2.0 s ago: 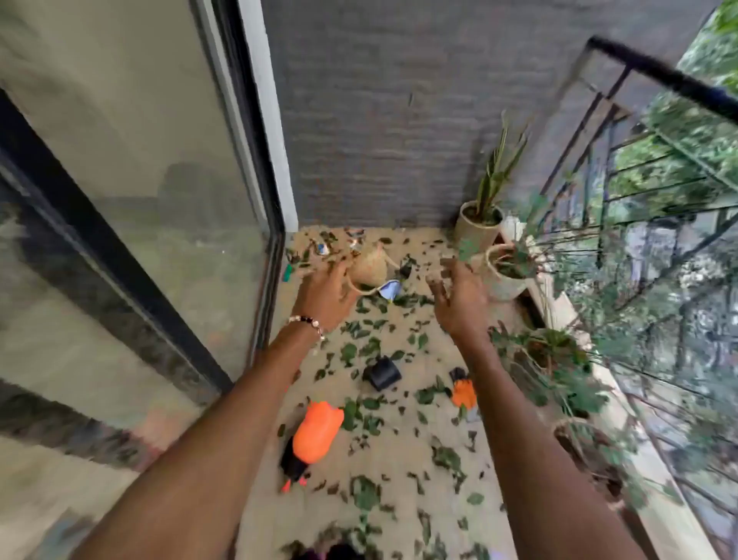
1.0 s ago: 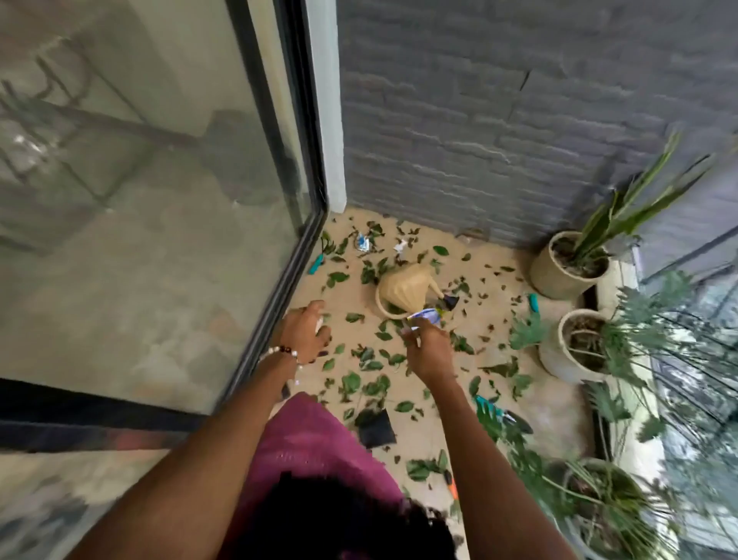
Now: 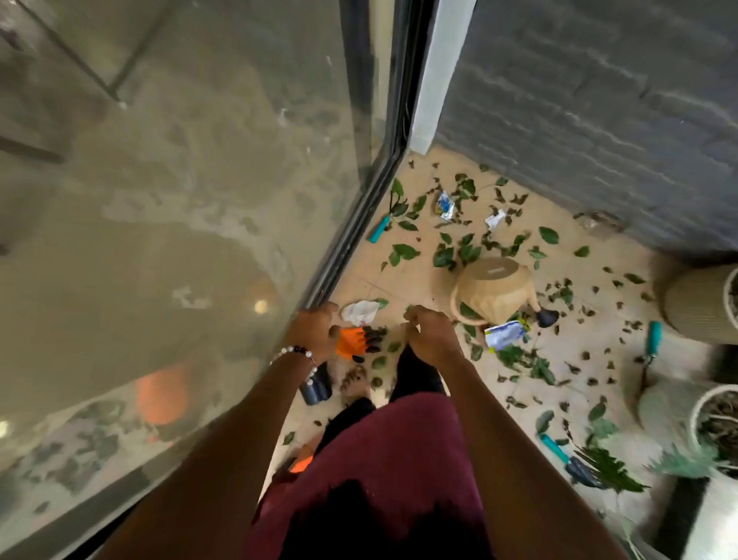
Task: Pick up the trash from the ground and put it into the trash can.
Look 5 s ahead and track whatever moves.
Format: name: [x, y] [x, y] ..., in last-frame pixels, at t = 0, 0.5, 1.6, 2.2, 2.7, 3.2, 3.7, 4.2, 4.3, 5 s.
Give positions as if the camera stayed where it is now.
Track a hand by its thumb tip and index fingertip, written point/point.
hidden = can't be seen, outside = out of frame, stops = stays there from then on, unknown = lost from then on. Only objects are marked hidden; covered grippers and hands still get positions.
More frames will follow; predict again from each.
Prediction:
crumpled white tissue: [360, 312] [360, 312] [400, 269] [415, 208] [403, 205] [432, 187] [457, 201] [438, 215] [438, 214] [527, 199]
blue and silver foil wrapper: [445, 206] [445, 206] [445, 206] [445, 206] [445, 206] [451, 200] [468, 205] [452, 212] [452, 210] [541, 200]
small white and silver wrapper: [495, 219] [495, 219] [495, 219] [495, 219] [495, 219] [495, 219] [495, 219] [495, 219] [495, 219] [564, 204]
left hand: [337, 327]/[336, 308] [349, 320]/[345, 308] [416, 274]/[392, 247] [429, 204]/[422, 205] [413, 199]/[406, 204] [449, 183]/[444, 183] [482, 194]/[477, 193] [467, 201]/[458, 203] [466, 201]/[459, 202] [565, 183]/[571, 197]
right hand: [406, 326]/[405, 322] [388, 330]/[398, 328] [407, 253]/[413, 263] [468, 209]/[464, 209] [437, 207]/[442, 206] [463, 198]/[462, 196] [506, 195]/[505, 197] [481, 237]/[486, 232] [487, 235]/[490, 231] [555, 198]/[553, 200]

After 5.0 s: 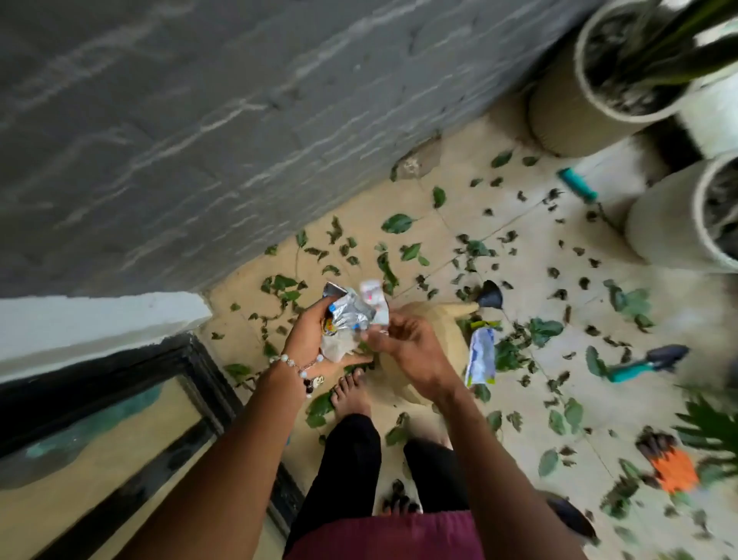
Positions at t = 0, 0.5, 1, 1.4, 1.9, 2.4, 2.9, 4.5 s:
crumpled white tissue: [337, 345] [471, 380] [463, 356] [449, 352] [541, 420] hidden hidden hidden
blue and silver foil wrapper: [348, 311] [477, 345] [468, 331] [457, 329] [551, 382] hidden hidden hidden
small white and silver wrapper: [375, 304] [494, 365] [471, 355] [457, 353] [546, 419] hidden hidden hidden
purple snack packet: [481, 354] [481, 354] [486, 353] [485, 358] [600, 467] outside outside hidden
left hand: [344, 297]/[371, 300] [486, 336]/[508, 352] [473, 329]/[485, 334] [470, 327]/[462, 325] [572, 392]/[563, 391] outside unknown
right hand: [359, 338]/[360, 335] [505, 392]/[495, 390] [479, 382]/[473, 379] [492, 378]/[488, 380] [652, 484]/[668, 473] outside outside unknown

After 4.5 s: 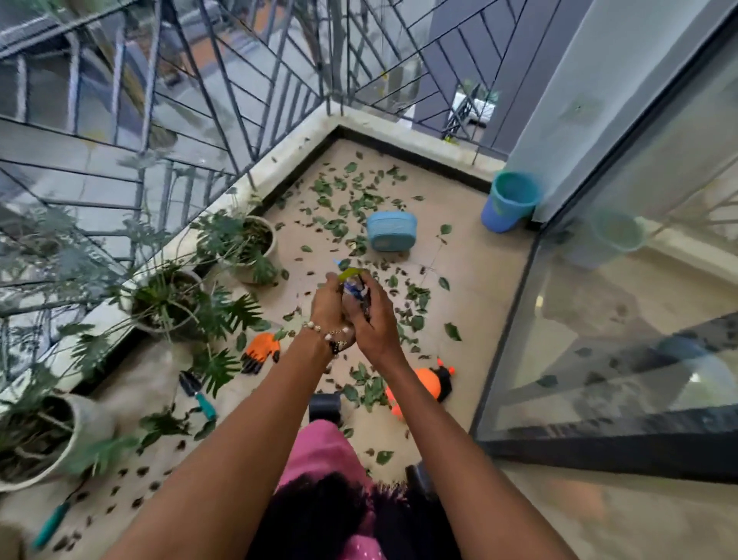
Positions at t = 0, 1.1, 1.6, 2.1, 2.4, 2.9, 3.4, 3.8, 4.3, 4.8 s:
purple snack packet: [355, 288] [355, 163] [322, 173] [329, 241] [334, 261] [342, 242] [326, 254] [316, 265] [329, 255] [330, 255]
whitish crumpled scrap: hidden hidden hidden [365, 268] [365, 268] [360, 241] [323, 253] [311, 263] [325, 253] [326, 251]
small blue candy wrapper: [339, 263] [339, 263] [339, 263] [339, 263] [339, 263] [339, 263] [339, 263] [335, 265] [358, 254] [353, 249]
right hand: [346, 292]/[358, 275] [350, 144]/[351, 149] [373, 168]/[374, 174] [365, 256]/[365, 260] [365, 275]/[363, 276] [355, 239]/[358, 235] [337, 252]/[339, 255] [333, 260]/[336, 258] [354, 244]/[360, 240] [350, 243]/[351, 242]

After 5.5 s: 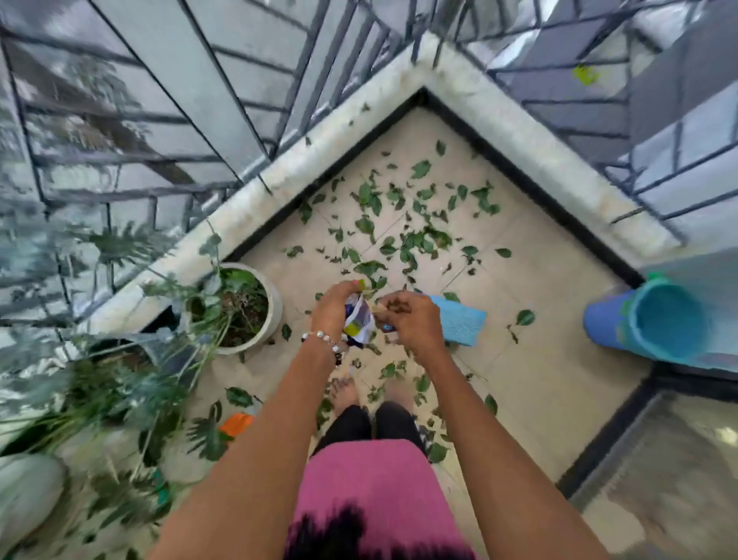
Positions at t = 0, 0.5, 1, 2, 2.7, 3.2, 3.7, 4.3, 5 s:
crumpled white tissue: hidden hidden hidden outside [664, 308] [664, 308] hidden hidden hidden
purple snack packet: [357, 320] [530, 333] outside outside outside outside hidden hidden hidden
cream paper scrap: [378, 309] [557, 319] hidden hidden hidden hidden hidden hidden hidden
left hand: [360, 282]/[361, 295] [541, 282]/[541, 294] outside outside [671, 284]/[652, 298] outside outside outside/[478, 531] outside
right hand: [379, 315]/[380, 306] [540, 332]/[542, 331] outside outside [688, 320]/[669, 324] outside outside [568, 473]/[546, 439] outside

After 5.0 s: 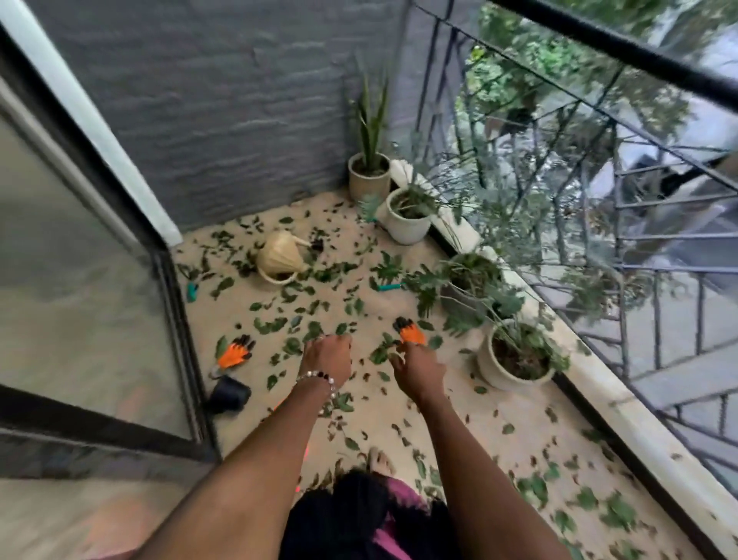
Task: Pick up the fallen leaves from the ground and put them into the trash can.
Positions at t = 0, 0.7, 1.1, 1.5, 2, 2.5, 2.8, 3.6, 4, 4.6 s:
small curled leaf: hidden hidden hidden hidden hidden [158, 203] [158, 203] [188, 264] [189, 261] [182, 266]
small crumpled green leaf: hidden hidden hidden hidden hidden [177, 209] [177, 209] [177, 209] [177, 209] [178, 241]
left hand: [342, 353]/[346, 342] [327, 281]/[326, 274] [282, 242]/[281, 238] [221, 196]/[220, 193] [172, 180]/[169, 180] [154, 187]/[151, 190] [162, 228]/[159, 230] [176, 264]/[178, 262] [179, 255]/[184, 253] [177, 258]/[180, 257]
right hand: [394, 354]/[403, 356] [377, 272]/[384, 274] [320, 225]/[326, 231] [256, 182]/[260, 184] [207, 159]/[211, 166] [187, 162]/[189, 166] [186, 216]/[189, 221] [188, 258]/[184, 260] [189, 257]/[183, 259] [188, 249]/[183, 252]

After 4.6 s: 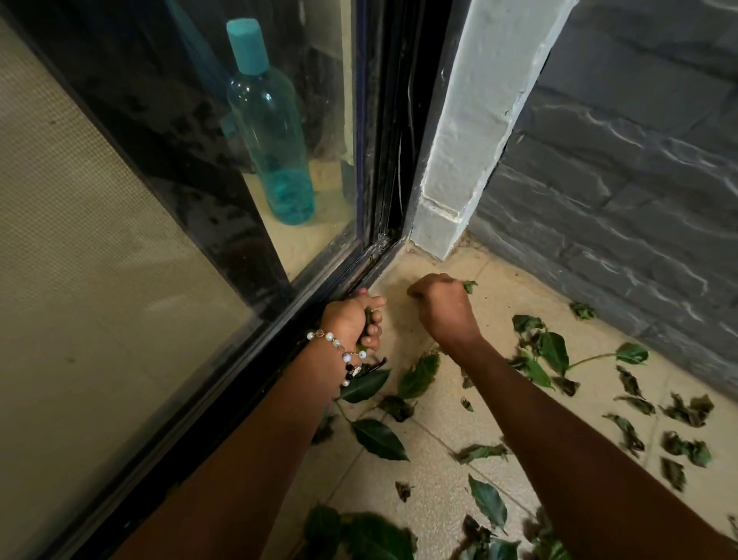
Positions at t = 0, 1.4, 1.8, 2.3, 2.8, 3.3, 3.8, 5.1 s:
small crumpled green leaf: [469, 286] [448, 346] hidden hidden hidden hidden hidden hidden
green oval leaf: [419, 375] [419, 375] [419, 375] [417, 385] [405, 389] [352, 395] hidden hidden
light green leaf: hidden hidden hidden hidden hidden hidden [351, 353] [313, 408]
left hand: [375, 300]/[383, 306] [424, 340]/[434, 354] [420, 353]/[426, 376] [374, 383]/[374, 402] [359, 375]/[370, 396] [354, 359]/[356, 380] [316, 353]/[329, 371] [335, 378]/[317, 375]
right hand: [425, 295]/[412, 286] [455, 338]/[449, 327] [476, 347]/[467, 335] [442, 362]/[428, 353] [423, 379]/[412, 368] [356, 422]/[330, 426] [351, 366]/[347, 350] [360, 380]/[355, 364]

